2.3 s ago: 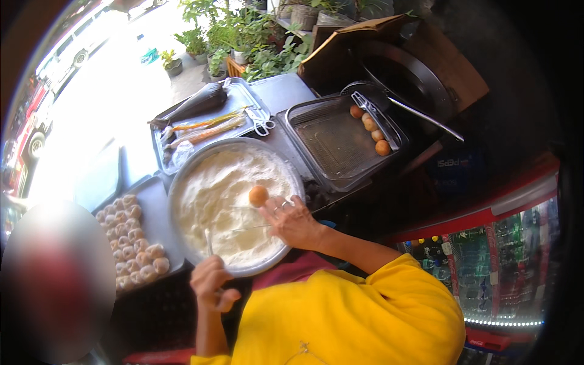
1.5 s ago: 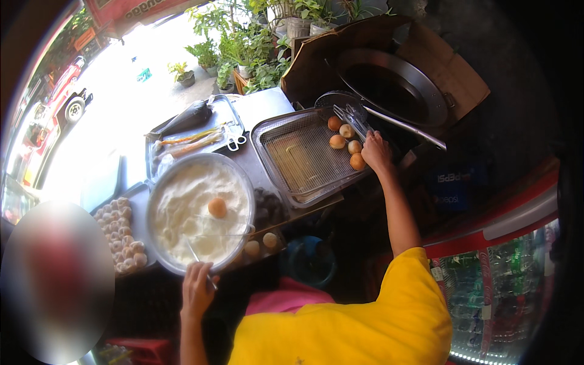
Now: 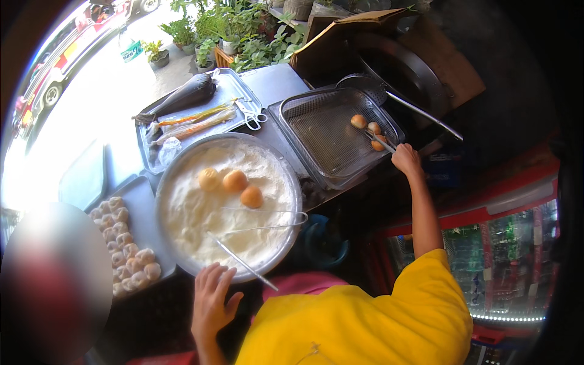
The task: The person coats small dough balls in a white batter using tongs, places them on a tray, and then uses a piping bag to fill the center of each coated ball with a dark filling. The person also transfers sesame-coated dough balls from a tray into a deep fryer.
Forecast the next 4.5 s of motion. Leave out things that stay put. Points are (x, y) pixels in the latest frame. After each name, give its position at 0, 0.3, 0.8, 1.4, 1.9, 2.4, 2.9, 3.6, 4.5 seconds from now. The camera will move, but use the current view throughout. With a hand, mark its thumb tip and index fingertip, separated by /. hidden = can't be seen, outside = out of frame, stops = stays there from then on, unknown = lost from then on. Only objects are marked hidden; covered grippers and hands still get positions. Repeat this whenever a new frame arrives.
fried dough ball: (235, 182) (235, 182) (235, 182) (235, 182) (235, 182) (235, 182) (235, 182) (215, 227) (214, 230)
fried dough ball: (359, 121) (351, 111) (247, 158) stops
fried dough ball: hidden (363, 127) (363, 127) (250, 177) (227, 166) stops
flat steel tongs: (381, 141) (372, 132) (364, 123) (312, 156) (362, 119) (355, 126) stops
thin wire tongs: (266, 219) (266, 219) (266, 219) (266, 219) (266, 219) (266, 219) (258, 191) (270, 219) (232, 225)
thin metal rod: (246, 265) (246, 265) (246, 265) (246, 265) (246, 265) (246, 265) hidden hidden (178, 265)
left hand: (237, 295)/(233, 273) (230, 290)/(221, 270) (246, 298)/(229, 285) (269, 294)/(251, 285) (267, 303)/(253, 297) (270, 282)/(269, 272) (190, 265)/(198, 258) (149, 277)/(167, 264) (156, 260)/(184, 256)
right hand: (401, 155)/(400, 155) (391, 155)/(391, 145) (383, 143)/(382, 129) (345, 167)/(342, 149) (374, 136)/(375, 126) (328, 174)/(330, 152) (295, 191)/(277, 174) (295, 220)/(286, 204) (259, 224)/(250, 210)

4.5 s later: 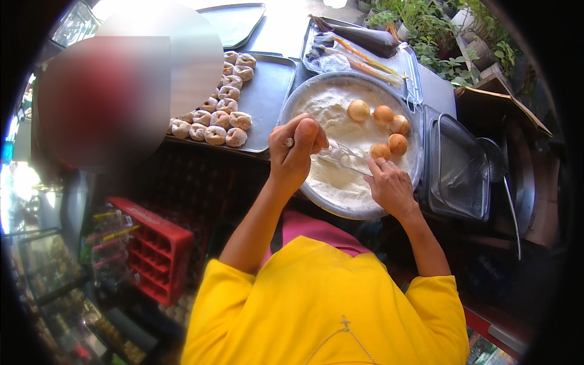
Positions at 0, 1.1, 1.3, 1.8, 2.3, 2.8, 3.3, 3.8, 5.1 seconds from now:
fried dough ball: (380, 152) (380, 152) (380, 152) (380, 152) (380, 152) (380, 152) (380, 152) (380, 152) (354, 154)
fried dough ball: (330, 151) (242, 109) (246, 106) stops
fried dough ball: (359, 110) (359, 110) (359, 110) (363, 112) (337, 137) (333, 134) (297, 109) (257, 86) hidden
thin wire tongs: (349, 160) (262, 102) (268, 95) (367, 127) (361, 151) (350, 145) (357, 146) (277, 86) (370, 171)
thin metal rod: (306, 146) hidden hidden (234, 108) (255, 107) (278, 116) (315, 107) (200, 104) (274, 96)
left hand: (304, 122)/(319, 144) (184, 103)/(209, 116) (173, 106)/(201, 117) (167, 107)/(204, 114) (179, 104)/(219, 114) (293, 86)/(309, 113) (320, 116)/(314, 127) (190, 78)/(212, 95) (195, 85)/(232, 100)
right hand: (368, 179)/(371, 162) (287, 100)/(281, 92) (296, 99)/(290, 85) (378, 152)/(383, 135) (380, 179)/(384, 157) (370, 171)/(373, 152) (373, 172)/(376, 153) (306, 92)/(302, 81) (384, 198)/(393, 180)

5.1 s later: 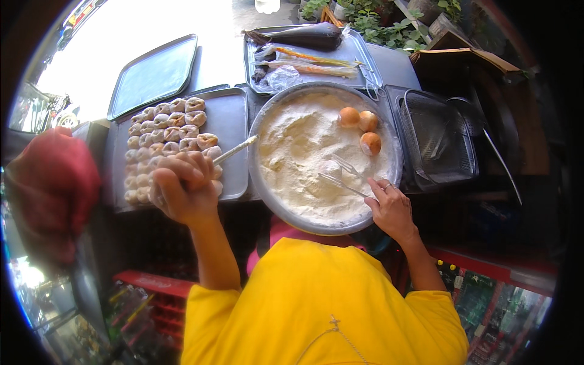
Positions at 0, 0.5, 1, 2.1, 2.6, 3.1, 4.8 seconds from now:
fried dough ball: (330, 169) (326, 173) hidden (207, 127) (194, 118) stops
fried dough ball: (349, 117) (349, 117) (349, 117) (349, 117) (349, 117) (339, 120) (263, 114)
thin wire tongs: (351, 180) (346, 183) (351, 184) (219, 121) (320, 167) (347, 127) (298, 116)
thin metal rod: (233, 151) (264, 181) (316, 179) (157, 169) (193, 143) (219, 137) hidden
left hand: (151, 185)/(193, 180) (282, 161)/(299, 179) (345, 168)/(340, 180) (151, 148)/(174, 157) (131, 174)/(163, 171) (152, 164)/(190, 164) (140, 133)/(166, 140)
right hand: (373, 199)/(376, 179) (369, 198)/(369, 179) (367, 197)/(366, 182) (239, 118)/(237, 110) (345, 182)/(345, 162) (366, 144)/(369, 129) (333, 133)/(325, 115)

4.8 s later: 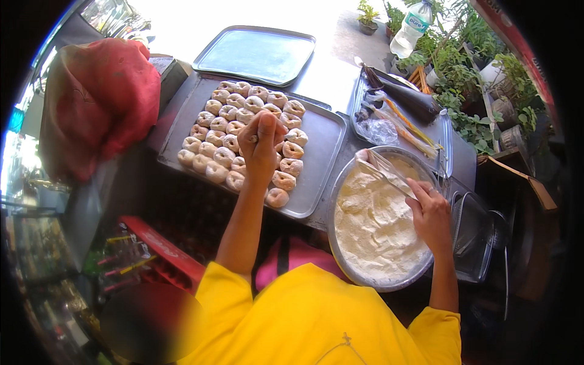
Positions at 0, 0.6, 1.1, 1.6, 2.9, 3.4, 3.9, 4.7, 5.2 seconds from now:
fried dough ball: (424, 222) (424, 222) (424, 222) (375, 217) (381, 212) (318, 114) stops
fried dough ball: (430, 201) (430, 201) (430, 201) (430, 201) (430, 201) (430, 201) (429, 200) (428, 198) (392, 198)
fried dough ball: (365, 159) (309, 127) stops
thin wire tongs: (388, 174) (355, 126) (415, 247) (380, 228) (392, 226) (336, 118) (401, 160) (431, 212) (393, 218)
thin metal rod: hidden (279, 135) (338, 158) (363, 180) (320, 143) (307, 133) (297, 126) (352, 162) (348, 165)
left hand: (263, 114)/(279, 135) (255, 113)/(270, 132) (262, 146)/(292, 161) (285, 174)/(317, 188) (288, 120)/(302, 143) (288, 98)/(299, 117) (249, 109)/(269, 126) (274, 144)/(308, 164) (265, 154)/(302, 172)
right hand: (408, 204)/(409, 186) (378, 150)/(381, 133) (419, 273)/(427, 260) (388, 254)/(398, 238) (406, 250)/(411, 234) (362, 131)/(357, 119) (413, 188)/(417, 168) (433, 234)/(444, 222) (394, 239)/(404, 220)

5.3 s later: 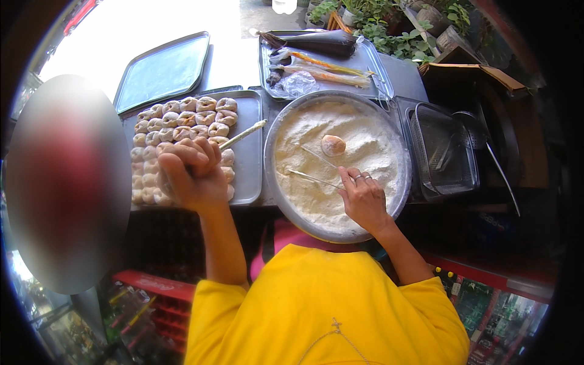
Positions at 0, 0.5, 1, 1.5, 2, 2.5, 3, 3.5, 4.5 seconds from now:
fried dough ball: (333, 145) (318, 159) (322, 156) (324, 158) (326, 161) (324, 159) (331, 160) (323, 163) (219, 96)
thin wire tongs: (321, 170) (354, 164) (341, 164) (340, 163) (346, 166) (343, 165) (352, 159) (345, 160) (236, 89)
thin metal rod: (240, 136) (266, 137) (300, 152) (282, 160) (319, 141) (319, 139) (350, 166) (283, 138) (183, 107)
left hand: (154, 168)/(199, 166) (199, 147)/(238, 156) (269, 146)/(290, 163) (311, 137)/(319, 158) (351, 129)/(345, 149) (338, 125)/(337, 134) (380, 137)/(365, 162) (288, 125)/(287, 157) (182, 84)/(197, 102)
right hand: (349, 188)/(348, 167) (370, 191)/(374, 170) (363, 186)/(363, 166) (363, 184)/(361, 164) (362, 181)/(360, 164) (361, 180)/(359, 163) (379, 157)/(368, 144) (370, 168)/(362, 154) (265, 90)/(259, 81)

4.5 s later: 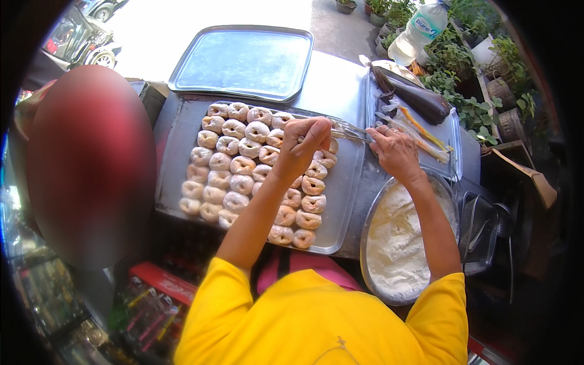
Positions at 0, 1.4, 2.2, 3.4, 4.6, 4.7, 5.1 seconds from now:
thin wire tongs: (349, 132) (426, 255) (426, 255) (426, 255) hidden hidden hidden
thin metal rod: (300, 140) (410, 266) (416, 271) (416, 271) hidden hidden hidden
small piping bag of dark filling: hidden hidden (376, 84) (392, 117) (338, 108) (339, 108) (345, 108)
left hand: (322, 122)/(326, 146) (426, 325)/(427, 303) (364, 69)/(368, 63) (429, 40)/(433, 32) (322, 68)/(333, 56) (323, 69)/(334, 58) (338, 63)/(351, 47)
right hand: (376, 145)/(372, 132) (430, 268)/(439, 252) (449, 295)/(456, 288) (408, 42)/(390, 42) (335, 85)/(333, 96) (337, 85)/(335, 95) (347, 80)/(343, 91)

